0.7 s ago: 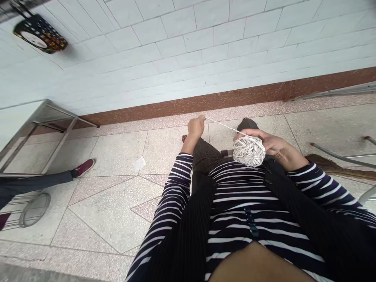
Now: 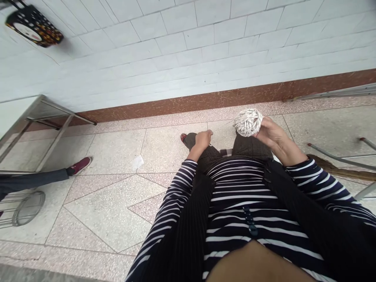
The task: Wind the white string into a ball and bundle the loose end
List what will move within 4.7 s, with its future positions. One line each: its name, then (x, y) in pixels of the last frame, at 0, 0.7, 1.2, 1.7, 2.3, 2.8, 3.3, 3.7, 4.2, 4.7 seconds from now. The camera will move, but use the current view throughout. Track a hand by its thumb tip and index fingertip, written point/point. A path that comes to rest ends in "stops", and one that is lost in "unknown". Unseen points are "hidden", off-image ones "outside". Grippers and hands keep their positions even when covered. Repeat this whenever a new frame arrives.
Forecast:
ball of white string: (248, 122) (232, 134) (234, 136) (231, 134) (246, 109) (234, 138) (245, 126) (247, 128) (248, 98) (238, 125)
left hand: (211, 135)/(212, 137) (225, 126)/(225, 131) (220, 130)/(221, 134) (223, 137)/(226, 140) (231, 138)/(228, 146) (229, 125)/(231, 128) (225, 111)/(232, 110) (227, 107)/(233, 104) (237, 122)/(234, 132) (227, 128)/(230, 133)
right hand: (250, 121)/(245, 113) (231, 135)/(234, 129) (237, 137)/(236, 130) (239, 133)/(230, 121) (240, 116)/(249, 102) (238, 139)/(234, 132) (247, 125)/(241, 121) (250, 128)/(246, 123) (248, 103)/(260, 92) (236, 130)/(239, 118)

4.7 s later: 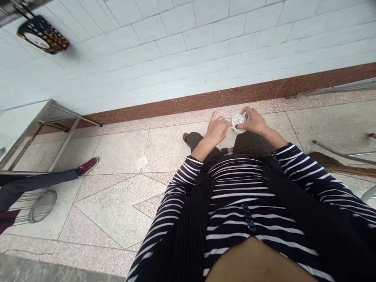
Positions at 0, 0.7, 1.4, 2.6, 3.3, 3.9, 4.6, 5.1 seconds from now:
ball of white string: (240, 122) (234, 137) (236, 137) (241, 139) (242, 116) (238, 127) (231, 133) (244, 111)
left hand: (228, 126)/(232, 131) (212, 112)/(218, 113) (211, 131)/(219, 133) (220, 126)/(218, 132) (227, 136)/(224, 142) (223, 125)/(224, 130) (227, 125)/(227, 130) (225, 130)/(225, 135)
right hand: (237, 128)/(241, 116) (234, 137)/(229, 130) (238, 134)/(229, 129) (244, 136)/(235, 130) (237, 120)/(247, 110) (243, 129)/(236, 118) (231, 137)/(232, 130) (246, 113)/(244, 107)

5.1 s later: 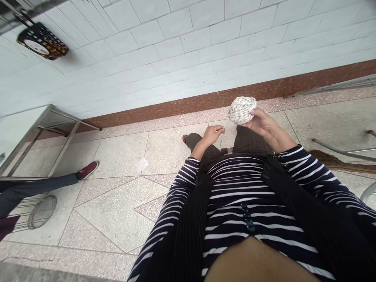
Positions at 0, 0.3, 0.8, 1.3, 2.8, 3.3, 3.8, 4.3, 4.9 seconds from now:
ball of white string: (242, 110) (245, 100) (249, 96) (237, 118) (237, 130) (251, 92) (233, 135) (238, 113) (233, 128)
left hand: (224, 130)/(224, 135) (229, 127)/(228, 130) (228, 139)/(226, 142) (225, 124)/(223, 133) (224, 124)/(224, 128) (229, 133)/(227, 140) (224, 124)/(225, 128) stops
right hand: (244, 113)/(242, 107) (246, 102)/(247, 98) (244, 99)/(251, 87) unknown

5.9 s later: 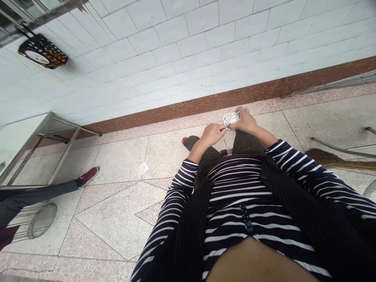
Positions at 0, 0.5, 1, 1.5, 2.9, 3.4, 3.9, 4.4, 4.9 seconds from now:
ball of white string: (232, 120) (233, 137) (233, 111) (231, 124) (231, 138) (236, 103) (228, 136) (234, 107) (230, 125)
left hand: (225, 130)/(224, 137) (219, 124)/(221, 127) (224, 136)/(224, 142) (220, 125)/(222, 126) (211, 120)/(215, 123) (223, 132)/(223, 139) (221, 124)/(223, 125) (225, 138)/(225, 144) (222, 126)/(225, 129)
right hand: (229, 126)/(235, 112) (238, 139)/(230, 130) (235, 117)/(233, 101) (230, 130)/(233, 118) (235, 138)/(226, 131) (229, 110)/(236, 92) (233, 139)/(228, 131) (238, 116)/(230, 97) (226, 126)/(229, 120)

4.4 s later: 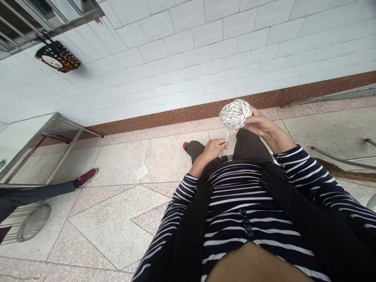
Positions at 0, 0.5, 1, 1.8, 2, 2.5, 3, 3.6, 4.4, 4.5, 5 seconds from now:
ball of white string: (236, 114) (231, 131) (241, 118) (225, 108) (225, 120) (224, 119) (242, 100) (231, 138) (233, 124) (228, 135) (232, 119)
left hand: (227, 143)/(226, 150) (224, 132)/(227, 135) (228, 140)/(230, 142) (220, 123)/(223, 126) (221, 117)/(222, 120) (214, 115)/(217, 120) (225, 139)/(225, 147) (218, 126)/(219, 131) (220, 134)/(221, 139) (221, 131)/(222, 134) (218, 133)/(220, 138)
right hand: (240, 123)/(233, 104) (228, 132)/(231, 126) (244, 113)/(240, 115) (226, 116)/(226, 98) (224, 125)/(222, 110) (230, 125)/(221, 107) (240, 103)/(244, 93) (237, 140)/(227, 130) (230, 131)/(235, 118) (228, 140)/(229, 129) (238, 126)/(229, 109)

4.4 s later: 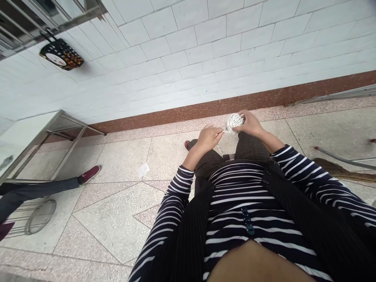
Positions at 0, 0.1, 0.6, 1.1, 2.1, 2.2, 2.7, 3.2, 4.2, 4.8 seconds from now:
ball of white string: (235, 123) (230, 133) (235, 117) (238, 103) (237, 111) (236, 115) (232, 145) (240, 128) (228, 141) (237, 112)
left hand: (222, 133)/(223, 138) (223, 129)/(224, 132) (220, 132)/(222, 137) (226, 135)/(227, 136) (221, 134)/(225, 137) (221, 133)/(224, 137) (225, 136)/(227, 138) (220, 126)/(221, 128) (221, 130)/(222, 132) (225, 129)/(227, 133)
right hand: (232, 130)/(237, 116) (230, 139)/(231, 128) (240, 124)/(231, 107) (244, 109)/(238, 87) (233, 121)/(239, 104) (233, 125)/(237, 108) (239, 145)/(227, 140) (244, 130)/(230, 121) (231, 142)/(231, 134) (243, 113)/(232, 104)

